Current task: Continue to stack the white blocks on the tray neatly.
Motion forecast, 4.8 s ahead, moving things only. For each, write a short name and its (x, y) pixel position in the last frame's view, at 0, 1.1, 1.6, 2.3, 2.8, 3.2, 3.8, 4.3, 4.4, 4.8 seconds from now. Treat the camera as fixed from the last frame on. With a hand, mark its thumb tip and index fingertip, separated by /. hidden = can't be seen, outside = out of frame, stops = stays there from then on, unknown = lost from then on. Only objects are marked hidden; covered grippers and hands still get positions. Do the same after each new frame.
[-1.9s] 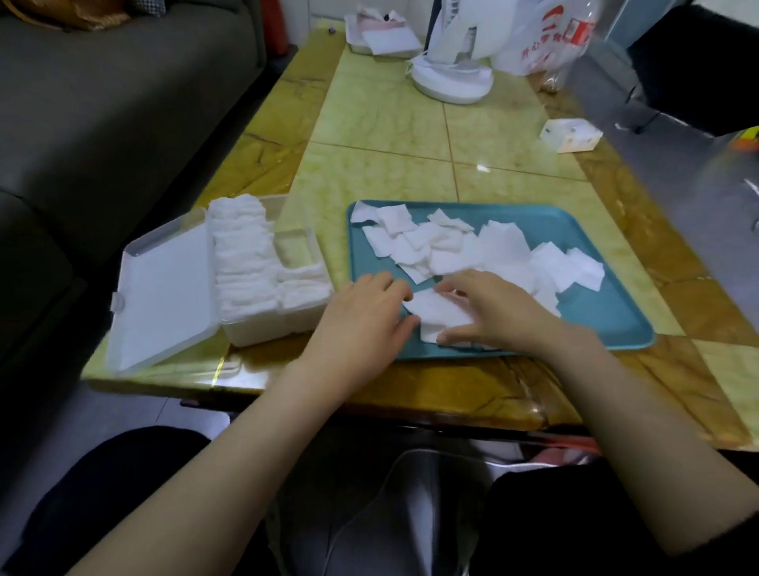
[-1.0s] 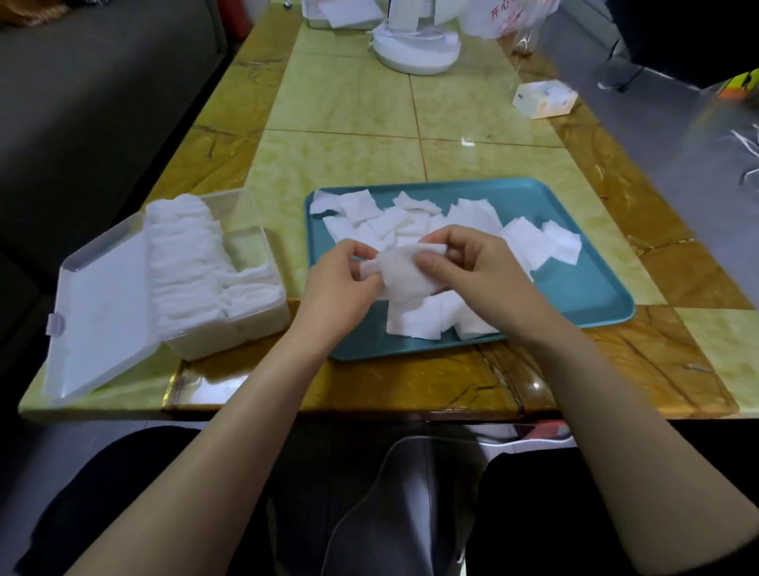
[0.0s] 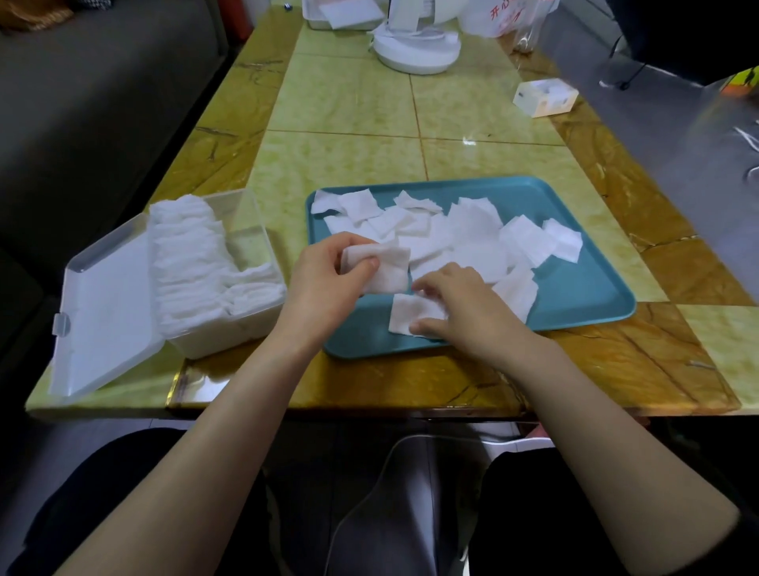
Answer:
stack of white cotton pads: (379, 267) (392, 279) (383, 269) (381, 264) (411, 290) (393, 271) (372, 266) (389, 286) (405, 289) (402, 285)
white cotton pad: (415, 315) (401, 279) hidden hidden hidden hidden hidden hidden hidden hidden
white cotton pad: hidden hidden (437, 275) (411, 281) (413, 290) hidden hidden hidden hidden hidden
white cotton pad: hidden hidden hidden hidden hidden (442, 279) (428, 245) (403, 285) (409, 287) (405, 278)
left hand: (372, 256)/(385, 249) (398, 272)/(391, 279) (375, 262)/(374, 264) (388, 253)/(392, 261) (423, 267)/(411, 293) (387, 255)/(389, 270) (362, 244)/(370, 261) (390, 275)/(401, 281) (397, 256)/(395, 285) (394, 245)/(392, 283)
right hand: (408, 324)/(410, 285) (408, 272)/(418, 248) (450, 274)/(455, 257) (411, 252)/(403, 262) (406, 255)/(421, 272) (429, 288)/(451, 251) (432, 237)/(445, 209) (411, 267)/(410, 240) (409, 273)/(407, 254) (416, 255)/(422, 242)

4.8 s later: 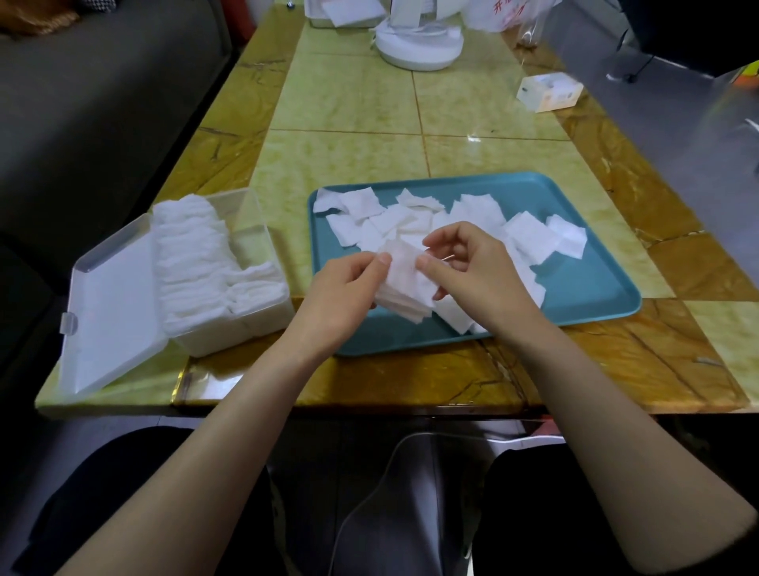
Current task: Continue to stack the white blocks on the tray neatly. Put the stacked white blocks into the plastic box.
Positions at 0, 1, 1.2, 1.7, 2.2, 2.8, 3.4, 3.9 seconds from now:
stack of white cotton pads: (403, 283) (372, 271) (375, 272) (392, 272) (324, 264) (236, 240) (235, 258) (238, 272)
white cotton pad: (455, 312) (429, 268) (398, 287) (392, 267) hidden hidden hidden hidden
left hand: (394, 243)/(394, 281) (373, 258)/(372, 260) (389, 270)/(387, 267) (410, 270)/(401, 275) (316, 271)/(315, 229) (256, 301)/(260, 255) (228, 269)/(240, 261) (223, 261)/(232, 258)
right hand: (416, 252)/(423, 239) (412, 261)/(424, 214) (399, 278)/(400, 226) (402, 264)/(409, 237) (331, 272)/(313, 226) (250, 250)/(240, 231) (231, 265)/(247, 262) (233, 259)/(237, 263)

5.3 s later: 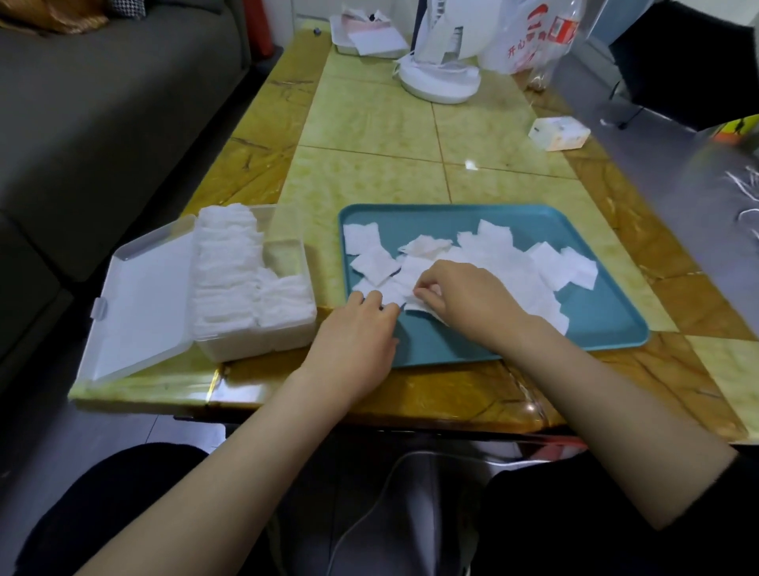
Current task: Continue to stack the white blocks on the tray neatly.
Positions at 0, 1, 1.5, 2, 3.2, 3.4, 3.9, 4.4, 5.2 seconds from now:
stack of white cotton pads: (385, 293) (396, 302) (408, 294) (396, 268) (384, 260) (392, 270) (414, 291) (369, 250) (376, 254)
white cotton pad: (417, 285) (428, 265) (418, 291) (397, 267) hidden hidden hidden hidden hidden
white cotton pad: hidden hidden hidden hidden (459, 235) (445, 248) (420, 294) hidden hidden
white cotton pad: hidden hidden hidden (401, 302) (401, 302) (401, 302) (390, 300) (382, 299) (419, 274)
left hand: (402, 323)/(399, 297) (391, 296)/(392, 287) (398, 291)/(406, 296) (400, 266)/(383, 274) (382, 258)/(387, 257) (382, 267)/(394, 269) (421, 275)/(427, 294) (368, 251)/(363, 255) (380, 262)/(389, 252)
right hand: (414, 283)/(415, 289) (448, 246)/(445, 256) (426, 262)/(424, 270) (430, 258)/(429, 248) (479, 223)/(468, 223) (457, 229)/(453, 233) (414, 274)/(417, 275) (387, 296)/(393, 272) (426, 258)/(427, 247)

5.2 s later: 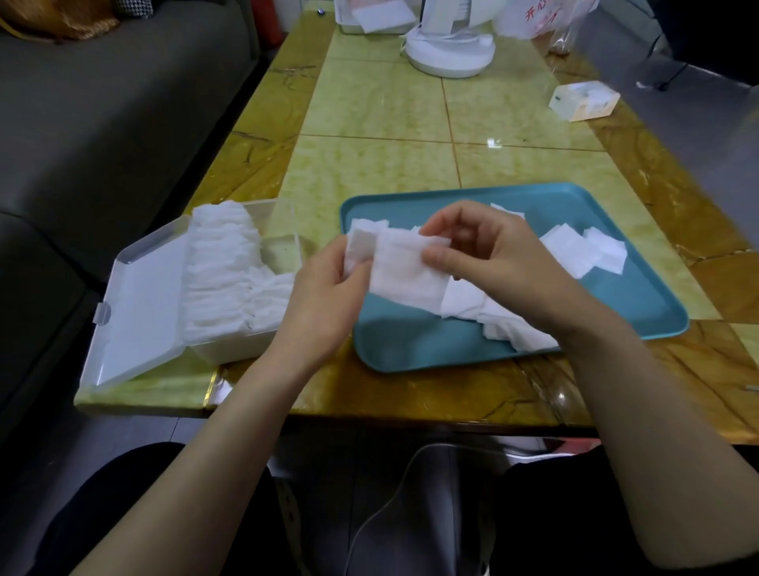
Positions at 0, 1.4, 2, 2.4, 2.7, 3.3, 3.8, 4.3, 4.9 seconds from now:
stack of white cotton pads: (370, 247) (344, 231) (379, 245) (370, 246) (381, 244) (366, 246) (326, 218) (337, 236) (370, 264)
white cotton pad: hidden hidden hidden hidden hidden hidden (377, 245) (404, 245) (426, 225)
left hand: (374, 256)/(385, 244) (339, 232)/(348, 231) (370, 257)/(398, 243) (354, 237)/(382, 228) (357, 231)/(385, 224) (374, 234)/(380, 229) (321, 210)/(318, 229) (330, 225)/(336, 228) (359, 255)/(369, 243)
right hand: (420, 251)/(419, 239) (406, 226)/(406, 238) (389, 240)/(411, 203) (420, 213)/(424, 219) (400, 227)/(414, 208) (393, 241)/(409, 224) (370, 256)/(376, 233) (407, 240)/(405, 231) (425, 243)/(413, 237)

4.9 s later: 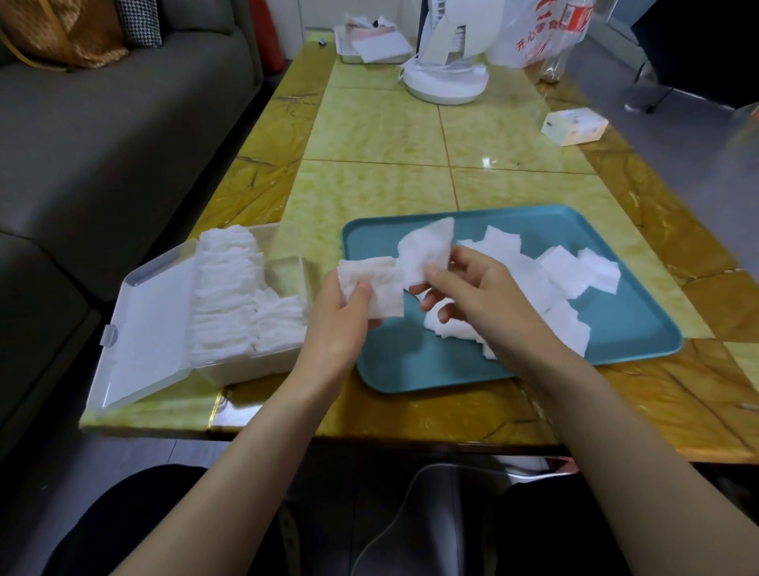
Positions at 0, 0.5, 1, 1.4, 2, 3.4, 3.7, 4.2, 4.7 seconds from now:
stack of white cotton pads: (371, 286) (373, 284) (398, 289) (398, 295) (402, 297) (458, 283) (453, 283) (436, 278) (429, 278)
white cotton pad: (426, 249) (413, 286) (401, 289) (402, 295) hidden hidden hidden hidden hidden
small bunch of white cotton pads: (566, 271) (566, 271) (566, 271) (566, 271) (566, 271) (542, 252) (539, 256) (491, 291) (485, 297)
left hand: (361, 277)/(371, 266) (376, 286)/(380, 263) (368, 282)/(400, 273) (400, 284)/(395, 289) (393, 284)/(389, 294) (451, 274)/(439, 286) (445, 274)/(435, 284) (432, 263)/(418, 278) (427, 262)/(413, 273)
right hand: (425, 267)/(413, 261) (398, 283)/(405, 274) (403, 285)/(401, 281) (407, 297)/(416, 285) (501, 292)/(503, 276) (530, 271)/(547, 258) (532, 271)/(545, 235) (480, 290)/(485, 264) (480, 296)/(495, 274)

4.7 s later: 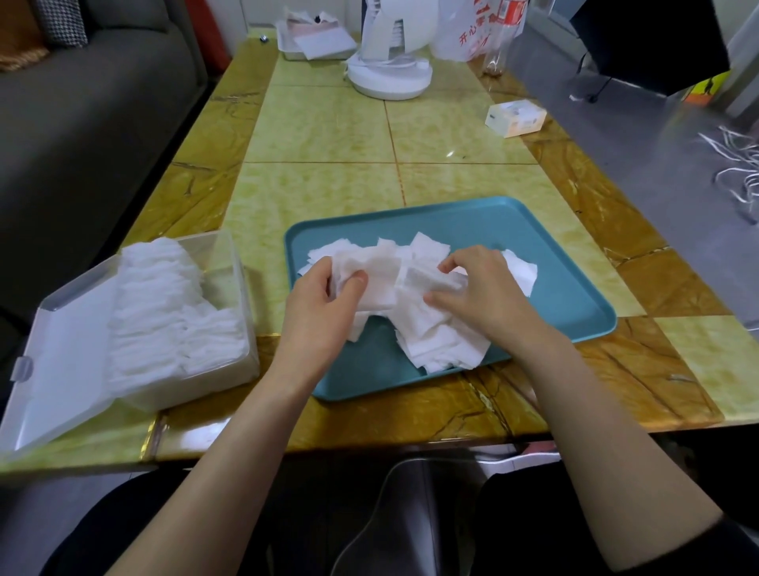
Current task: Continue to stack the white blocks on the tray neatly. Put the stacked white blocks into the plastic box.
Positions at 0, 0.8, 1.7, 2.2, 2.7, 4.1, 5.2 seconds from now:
stack of white cotton pads: (366, 280) (340, 283) (388, 286) (336, 306) (200, 243) (210, 302) (207, 308)
small bunch of white cotton pads: (427, 295) (434, 235) (394, 281) hidden hidden hidden hidden
left hand: (361, 265)/(352, 275) (330, 267)/(335, 275) (394, 280)/(372, 310) (322, 318)/(319, 265) (216, 313)/(223, 318) (198, 303)/(194, 288) (359, 289)/(352, 307)
right hand: (425, 293)/(439, 270) (430, 238)/(434, 234) (386, 296)/(390, 271) (340, 320)/(333, 285) (217, 256)/(226, 246) (237, 268)/(218, 256) (364, 282)/(360, 276)

